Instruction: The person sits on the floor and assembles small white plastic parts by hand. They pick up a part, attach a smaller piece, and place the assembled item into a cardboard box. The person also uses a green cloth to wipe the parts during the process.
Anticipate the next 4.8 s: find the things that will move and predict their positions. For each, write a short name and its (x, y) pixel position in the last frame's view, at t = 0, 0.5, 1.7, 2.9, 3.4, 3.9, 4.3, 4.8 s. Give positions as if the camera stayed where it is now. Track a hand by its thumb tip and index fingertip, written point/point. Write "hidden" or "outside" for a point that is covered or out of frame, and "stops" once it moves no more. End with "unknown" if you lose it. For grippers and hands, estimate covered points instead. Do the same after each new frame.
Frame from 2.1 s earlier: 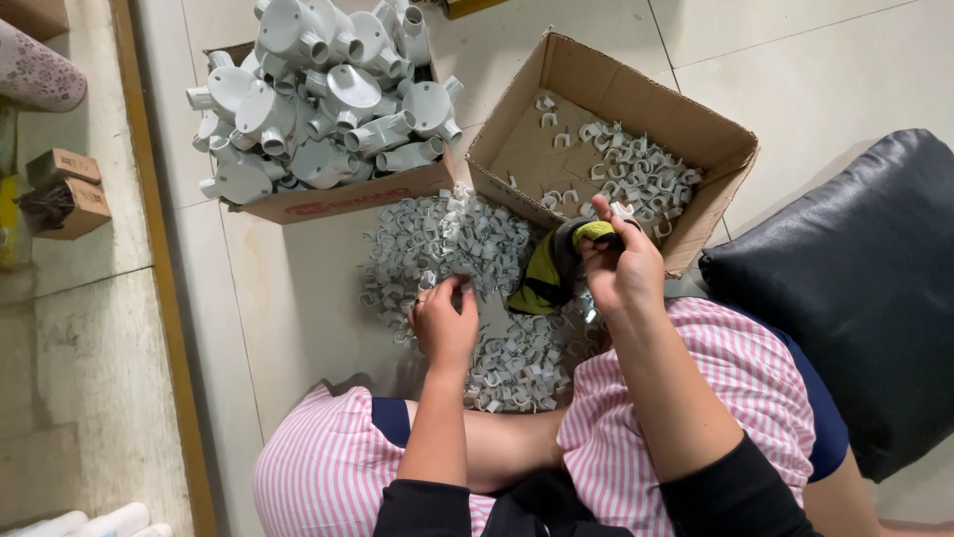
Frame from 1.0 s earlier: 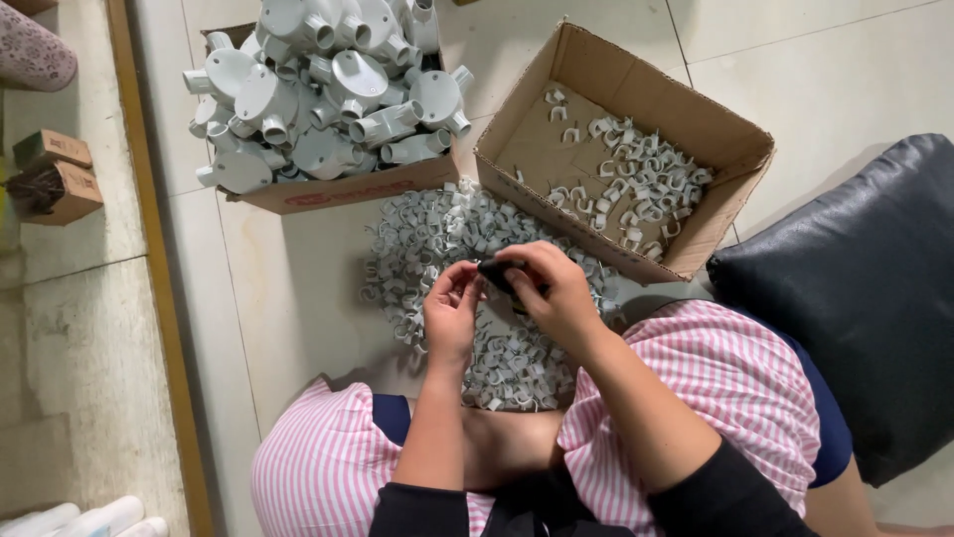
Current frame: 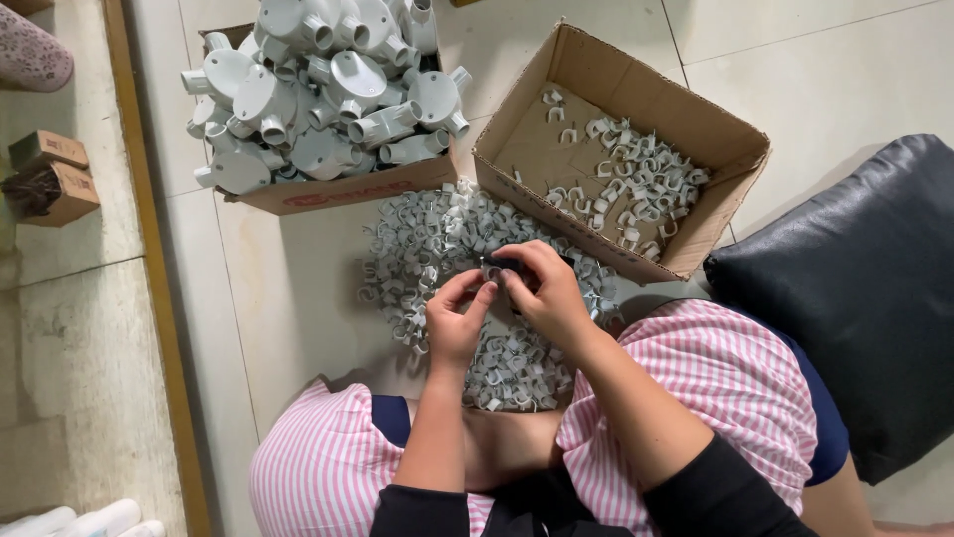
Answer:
green and black cloth: (507, 267) (505, 277) (533, 263) (534, 268) (562, 265) (543, 255) (535, 264) (536, 263)
small white plastic clip: (490, 276) (464, 272) (487, 281) (484, 280) (634, 188) hidden hidden hidden
left hand: (492, 283)/(488, 274) (456, 277)/(459, 269) (488, 291)/(484, 269) (494, 289)/(477, 267) (500, 311)/(492, 295) (497, 297)/(495, 293) (485, 281)/(469, 298) (489, 285)/(475, 264)
right hand: (507, 269)/(497, 248) (511, 271)/(497, 269) (507, 292)/(492, 290) (502, 292)/(500, 289) (619, 216)/(598, 212) (511, 295)/(505, 277) (531, 290)/(525, 281) (494, 283)/(492, 267)

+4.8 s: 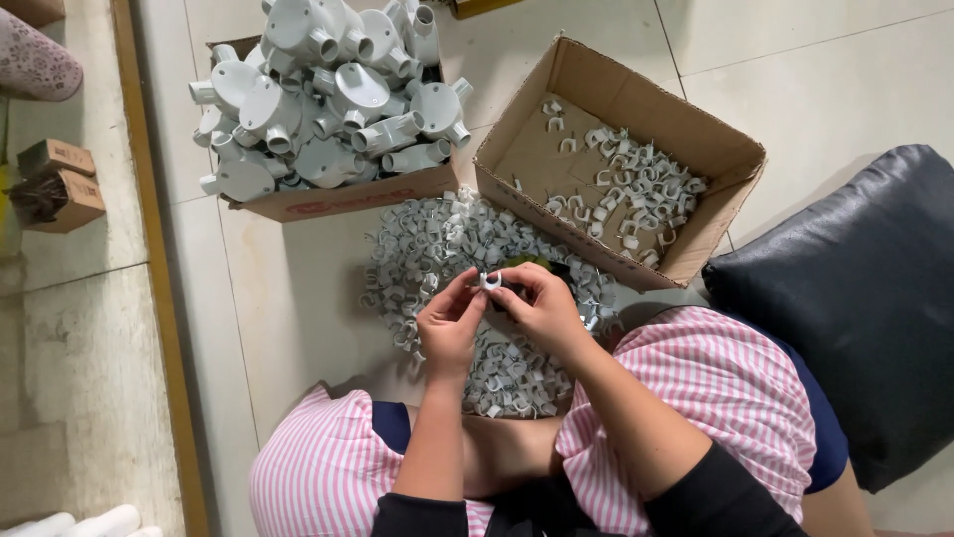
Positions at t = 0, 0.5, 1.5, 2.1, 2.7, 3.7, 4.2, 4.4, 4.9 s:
green and black cloth: (534, 270) (520, 284) (531, 262) (529, 279) (528, 266) (532, 266) (530, 269) (531, 269) (561, 271)
small white plastic clip: (490, 282) (501, 281) (490, 295) (508, 305) (495, 302) (490, 296) (478, 290) (484, 288) hidden
left hand: (487, 292)/(474, 271) (496, 294)/(492, 276) (491, 295)/(487, 295) (496, 302)/(501, 296) (492, 298)/(495, 294) (478, 290)/(476, 292) (467, 285)/(472, 285) (470, 283)/(467, 280) (472, 295)/(475, 287)
right hand: (492, 290)/(490, 274) (511, 284)/(501, 289) (506, 296)/(500, 296) (529, 275)/(525, 270) (508, 300)/(508, 296) (506, 303)/(509, 301) (502, 287)/(500, 284) (495, 287)/(495, 283) (624, 222)/(609, 211)

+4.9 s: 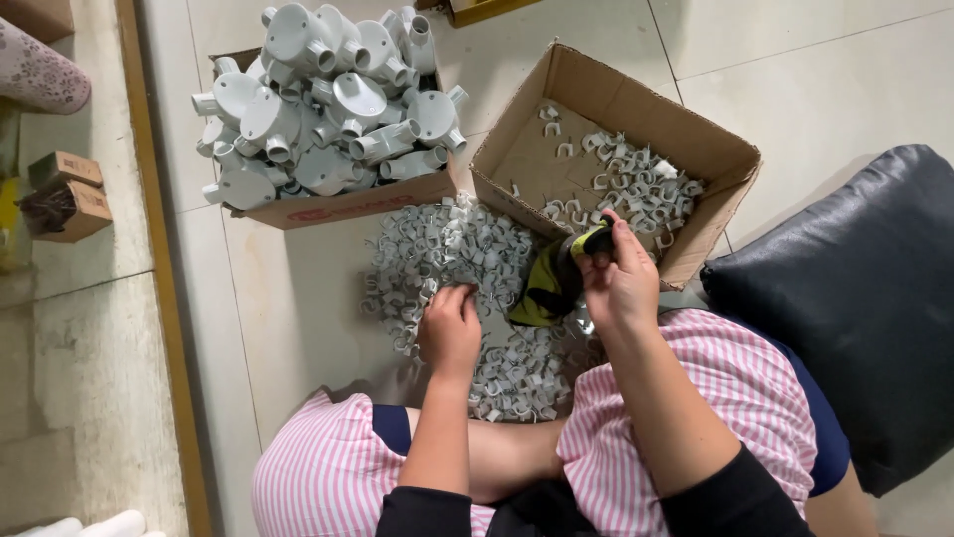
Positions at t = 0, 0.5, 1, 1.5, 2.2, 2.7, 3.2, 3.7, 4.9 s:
green and black cloth: (558, 274) (548, 290) (540, 277) (539, 279) (541, 333) (535, 338) (530, 334) (530, 334) (540, 326)
small white plastic clip: hidden hidden hidden (494, 322) (496, 389) (498, 391) (491, 387) (486, 386) (496, 347)
left hand: (471, 299)/(474, 292) (478, 317)/(470, 307) (488, 316)/(473, 282) (490, 333)/(489, 305) (488, 402)/(493, 379) (497, 403)/(493, 376) (496, 399)/(489, 371) (488, 402)/(479, 373) (499, 357)/(486, 338)
right hand: (618, 226)/(604, 214) (570, 247)/(562, 235) (513, 310)/(507, 282) (516, 317)/(516, 311) (502, 391)/(502, 380) (504, 392)/(506, 383) (498, 399)/(498, 387) (495, 403)/(491, 393) (521, 347)/(505, 351)

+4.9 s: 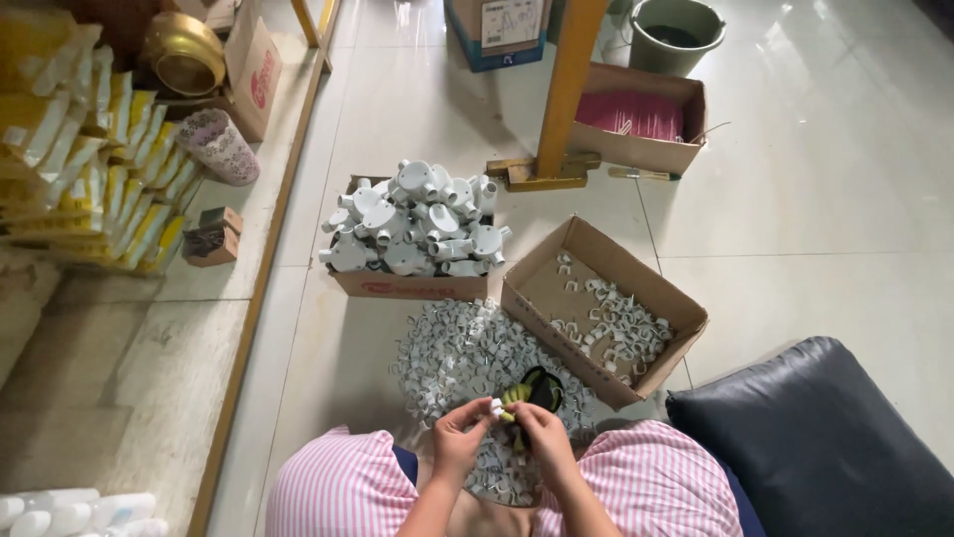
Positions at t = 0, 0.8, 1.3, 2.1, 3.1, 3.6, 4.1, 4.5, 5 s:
green and black cloth: (532, 394) (516, 414) (507, 414) (518, 417) (559, 397) (544, 383) (541, 396) (544, 395) (535, 399)
left hand: (497, 417)/(489, 400) (505, 433)/(510, 421) (488, 421)/(491, 413) (503, 422)/(494, 399) (475, 470)/(465, 478) (488, 442)/(492, 425) (483, 397)/(484, 387) (495, 412)/(493, 396) (475, 398)/(469, 380)
right hand: (516, 405)/(503, 410) (607, 410)/(625, 381) (662, 439)/(666, 420) (608, 431)/(606, 406) (570, 368)/(566, 359) (541, 359)/(537, 346) (488, 402)/(488, 390) (511, 392)/(511, 392) (495, 402)/(500, 387)

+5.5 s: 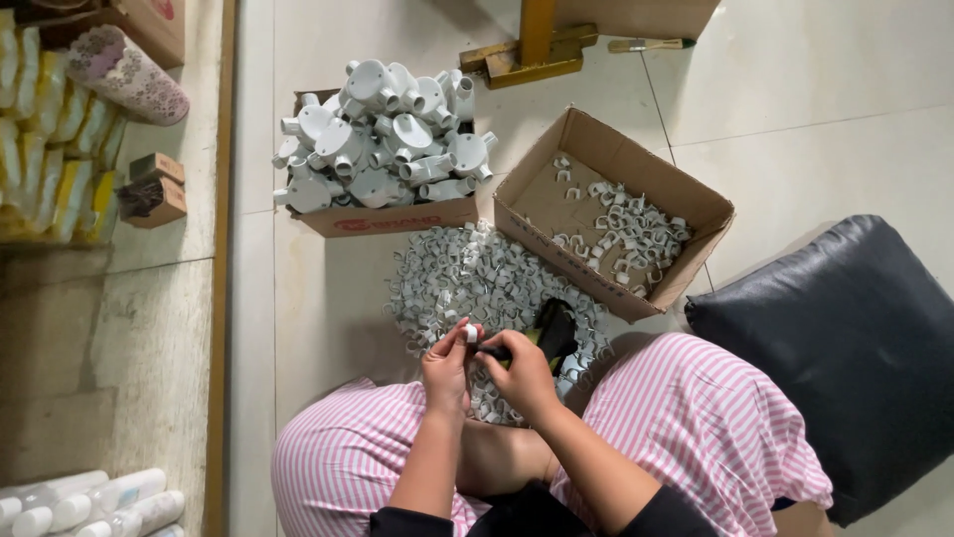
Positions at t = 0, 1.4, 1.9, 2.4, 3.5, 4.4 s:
green and black cloth: (550, 333) (549, 321) (562, 313) (538, 312) (547, 311) (528, 309)
small white plastic clip: (471, 333) (538, 283) hidden hidden hidden hidden
left hand: (467, 330)/(464, 319) (490, 322)/(505, 327) (496, 352)/(499, 338) (508, 329)/(505, 329) (503, 323)/(489, 308) (490, 325)/(496, 348)
right hand: (480, 356)/(483, 348) (535, 300)/(540, 276) (574, 283)/(595, 271) (540, 293)/(527, 277) (515, 321)/(492, 285) (527, 295)/(518, 271)

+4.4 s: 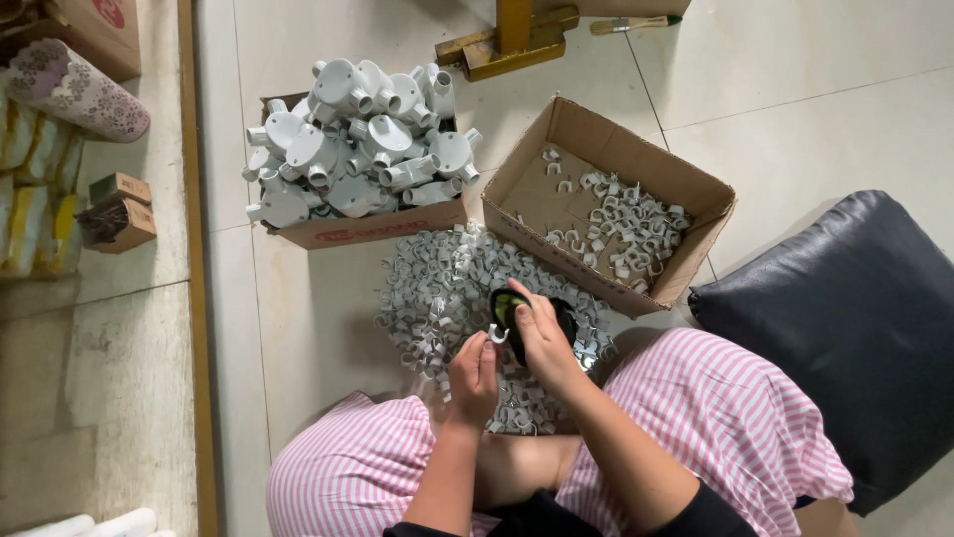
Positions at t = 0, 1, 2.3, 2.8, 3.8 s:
green and black cloth: (525, 319) (524, 319) (552, 307) (555, 302) (578, 293)
small white plastic clip: (498, 334) (496, 340) (582, 249) hidden hidden
left hand: (485, 338)/(493, 362) (493, 337)/(489, 370) (492, 333)/(489, 319) (505, 370)/(500, 355) (523, 366)/(503, 348)
right hand: (522, 304)/(511, 278) (505, 338)/(495, 317) (581, 260)/(578, 249) (584, 266)/(583, 259) (628, 264)/(625, 253)

